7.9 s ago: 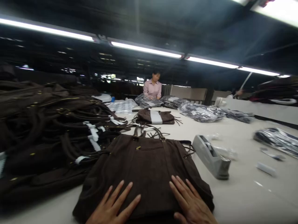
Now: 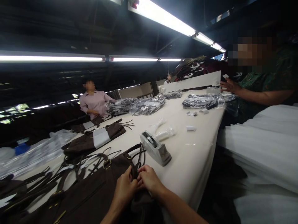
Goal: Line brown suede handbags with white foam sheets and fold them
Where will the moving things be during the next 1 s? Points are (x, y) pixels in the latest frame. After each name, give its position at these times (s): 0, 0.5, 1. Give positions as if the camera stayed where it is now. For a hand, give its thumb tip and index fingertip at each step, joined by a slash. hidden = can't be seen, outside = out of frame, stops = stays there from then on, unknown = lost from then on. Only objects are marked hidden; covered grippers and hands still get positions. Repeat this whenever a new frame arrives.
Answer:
brown suede handbag: (95, 196) (91, 193) (75, 221)
left hand: (133, 179)/(131, 165) (132, 187)/(136, 175) (142, 192)/(143, 179)
right hand: (140, 175)/(135, 174) (124, 166)/(127, 163) unknown

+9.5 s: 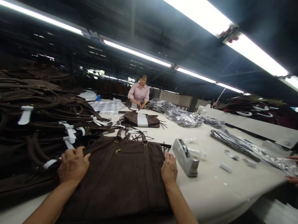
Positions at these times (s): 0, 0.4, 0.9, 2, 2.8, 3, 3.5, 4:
brown suede handbag: (123, 176) (127, 173) (125, 174) (126, 164) (124, 164) (124, 164) (126, 165) (127, 171)
left hand: (87, 152)/(85, 148) (103, 160)/(114, 155) (104, 157)/(109, 145) (106, 135)/(101, 136) (100, 134)/(98, 135) (102, 137)/(99, 136) (110, 141)/(108, 136) (115, 141)/(116, 134)
right hand: (167, 162)/(166, 152) (150, 160)/(150, 152) (150, 155)/(159, 150) (149, 151)/(156, 147) stops

